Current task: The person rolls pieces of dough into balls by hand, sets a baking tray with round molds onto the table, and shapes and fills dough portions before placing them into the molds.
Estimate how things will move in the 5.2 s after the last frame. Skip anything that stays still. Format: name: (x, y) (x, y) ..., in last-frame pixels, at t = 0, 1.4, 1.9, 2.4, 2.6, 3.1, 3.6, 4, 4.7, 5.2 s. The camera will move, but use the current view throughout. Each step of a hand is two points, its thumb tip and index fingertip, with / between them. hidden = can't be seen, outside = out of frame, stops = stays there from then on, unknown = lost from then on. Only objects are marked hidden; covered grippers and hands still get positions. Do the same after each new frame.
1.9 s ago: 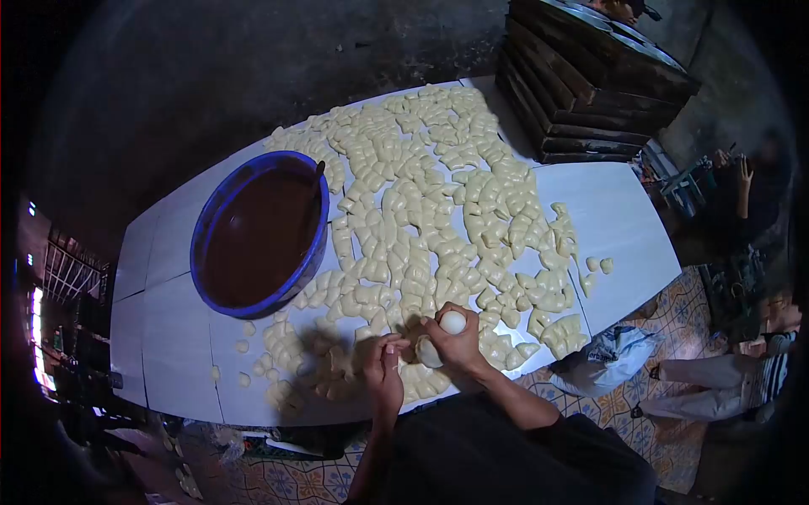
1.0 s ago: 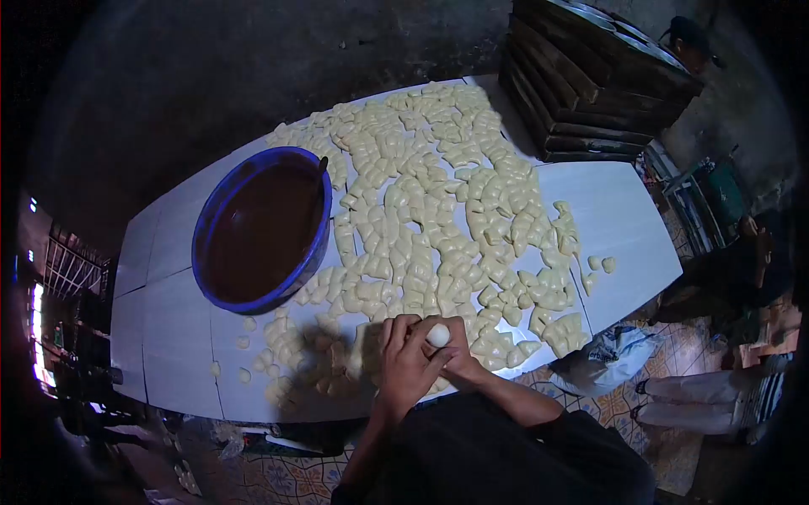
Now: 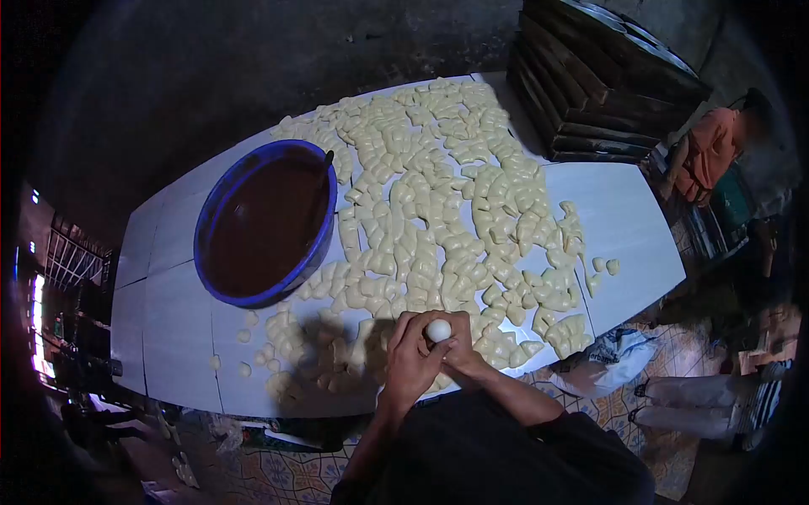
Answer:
pale dough piece: (437, 331) (251, 381) stops
pale dough piece: hidden (390, 336) (447, 321) (441, 330) (434, 326) (437, 333) (437, 334) (426, 347) (268, 352) (215, 350)
pale dough piece: hidden hidden hidden hidden hidden hidden hidden hidden (421, 337) (392, 351)
left hand: (452, 343)/(439, 318) (368, 331)/(367, 323) (365, 336)/(363, 316) (403, 341)/(409, 331) (405, 338)/(405, 328) (402, 343)/(406, 338) (437, 348)/(421, 328) (434, 356)/(428, 340) (281, 350)/(258, 342) (383, 342)/(382, 338)
right hand: (419, 340)/(421, 333) (437, 308)/(438, 273) (429, 311)/(441, 285) (415, 326)/(426, 331) (414, 326)/(432, 288) (410, 331)/(421, 333) (414, 343)/(422, 340) (410, 358)/(409, 345) (413, 300)/(420, 268) (472, 295)/(481, 267)

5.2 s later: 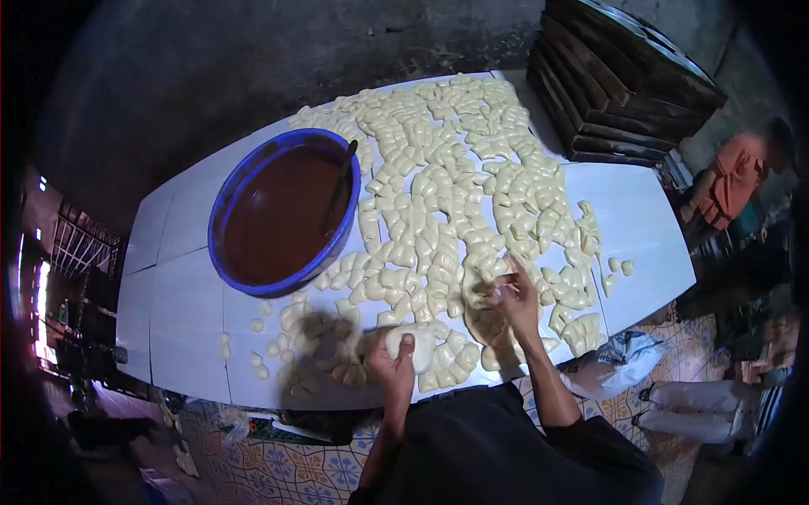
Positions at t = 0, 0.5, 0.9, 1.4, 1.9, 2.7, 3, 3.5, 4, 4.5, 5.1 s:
pale dough piece: (410, 343) (469, 315) (458, 326) (453, 328) (437, 348) (243, 337) stops
pale dough piece: hidden hidden hidden hidden hidden (440, 323) (409, 316) (484, 302) (481, 312) (468, 314) (461, 326)
left hand: (406, 333)/(404, 329) (342, 338)/(363, 319) (413, 337)/(427, 330) (453, 345)/(440, 324) (436, 358)/(427, 341) (391, 334)/(373, 311) (393, 316)/(398, 314) (362, 327)/(379, 312) (423, 333)/(429, 327) (426, 334)/(430, 328) (469, 337)/(459, 315)
right hand: (496, 288)/(504, 260) (447, 318)/(460, 292) (431, 322)/(446, 325) (435, 330)/(442, 331) (427, 354)/(421, 338) (479, 271)/(465, 283) (457, 289)/(453, 258) (453, 303)/(462, 288) (446, 308)/(460, 319) (440, 314)/(446, 312) (437, 335)/(441, 326)

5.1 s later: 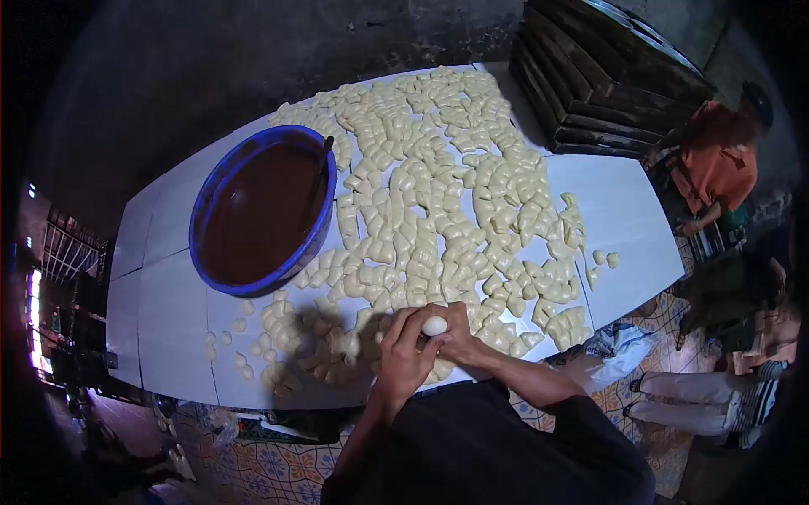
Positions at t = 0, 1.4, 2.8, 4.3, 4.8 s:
pale dough piece: (434, 326) (237, 376) stops
pale dough piece: hidden (419, 321) (439, 330) (221, 360) (221, 360)
pale dough piece: hidden hidden hidden (383, 325) (442, 314)
left hand: (445, 335)/(433, 313) (393, 319)/(399, 318) (447, 341)/(442, 319) (375, 316)/(372, 312) (342, 330)/(350, 309)
right hand: (413, 334)/(417, 325) (466, 277)/(426, 274) (417, 339)/(424, 330) (445, 300)/(447, 265) (425, 312)/(431, 284)

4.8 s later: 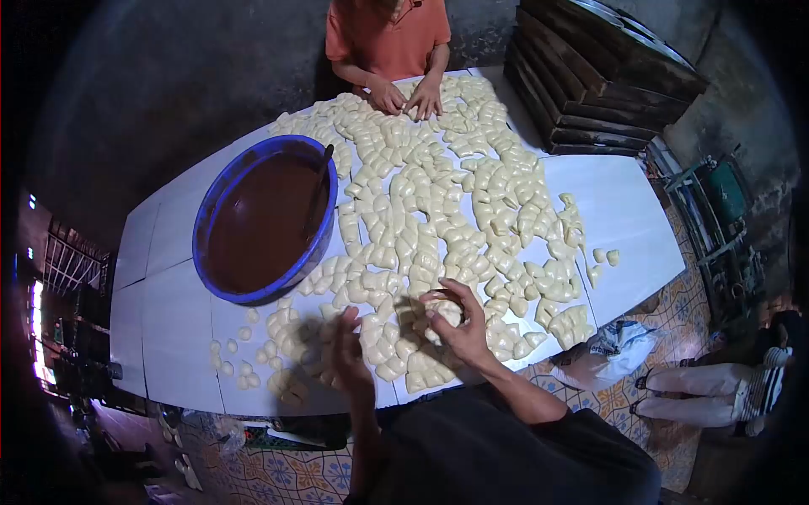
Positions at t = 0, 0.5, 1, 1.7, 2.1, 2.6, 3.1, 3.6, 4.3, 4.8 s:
pale dough piece: (444, 314) (447, 323) (433, 339) (233, 414) (233, 409) (232, 400) stops
pale dough piece: hidden hidden hidden hidden (453, 293) (403, 327) (413, 309) (395, 321) (448, 316) (437, 308)
left hand: (346, 334)/(354, 313) (399, 339)/(399, 330) (442, 345)/(440, 328) (241, 383)/(234, 389) (241, 365)/(228, 368) (383, 317)/(383, 312) (391, 317)/(395, 304) (402, 330)/(368, 300) (373, 332)/(375, 323) (403, 332)/(406, 325)
right hand: (427, 314)/(433, 286) (418, 315)/(430, 328) (425, 350)/(420, 333) (423, 282)/(428, 254) (480, 258)/(444, 275) (428, 301)/(411, 285) (421, 303)/(415, 290) (420, 332)/(427, 286) (424, 315)/(428, 308) (414, 316)/(428, 284)

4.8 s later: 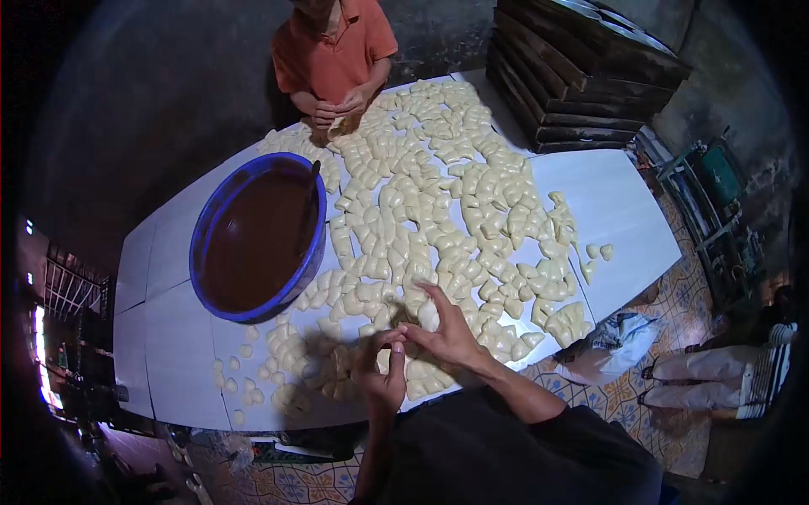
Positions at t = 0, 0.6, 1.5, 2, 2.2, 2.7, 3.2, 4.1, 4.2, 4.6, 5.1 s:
pale dough piece: (429, 317) (405, 322) (442, 330) (414, 326) (415, 334) (441, 329) (444, 334) (419, 331) (420, 336) (428, 340) (430, 364)
left hand: (397, 342)/(399, 335) (398, 332)/(409, 320) (361, 337)/(352, 321) (413, 340)/(417, 330) (405, 335)/(410, 328) (358, 340)/(373, 327) (385, 342)/(389, 337) (422, 344)/(403, 326) (414, 341)/(389, 323) (436, 350)/(419, 331) (430, 374)/(430, 359)
right hand: (407, 325)/(419, 294) (401, 359)/(400, 310) (420, 336)/(426, 318) (432, 330)/(404, 303) (434, 337)/(412, 297) (419, 332)/(423, 310) (414, 332)/(430, 339) (408, 343)/(406, 307) (404, 345)/(407, 323) (408, 349)/(418, 341) (416, 348)/(415, 343)

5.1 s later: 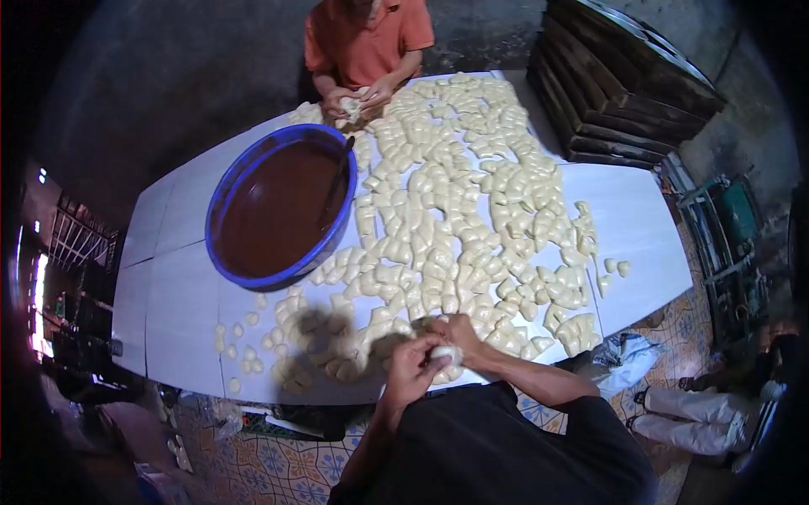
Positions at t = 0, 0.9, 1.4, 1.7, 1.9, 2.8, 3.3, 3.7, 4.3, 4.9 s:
pale dough piece: hidden (449, 299) (423, 322) (417, 311) (431, 315) (452, 317) (428, 330) (457, 322) (456, 326) (441, 335)
left hand: (445, 365)/(446, 349) (393, 314)/(377, 286) (396, 309)/(400, 308) (405, 308)/(401, 303) (423, 316)/(425, 310) (415, 325)/(426, 316) (425, 323)/(418, 319) (367, 319)/(367, 308) (407, 328)/(411, 323) (454, 340)/(445, 324)
right hand: (429, 337)/(429, 332) (482, 269)/(461, 253) (464, 282)/(446, 275) (437, 316)/(441, 287) (431, 323)/(429, 300) (434, 326)/(445, 285) (421, 365)/(419, 311) (442, 319)/(445, 306) (431, 318)/(441, 326) (424, 342)/(422, 328)

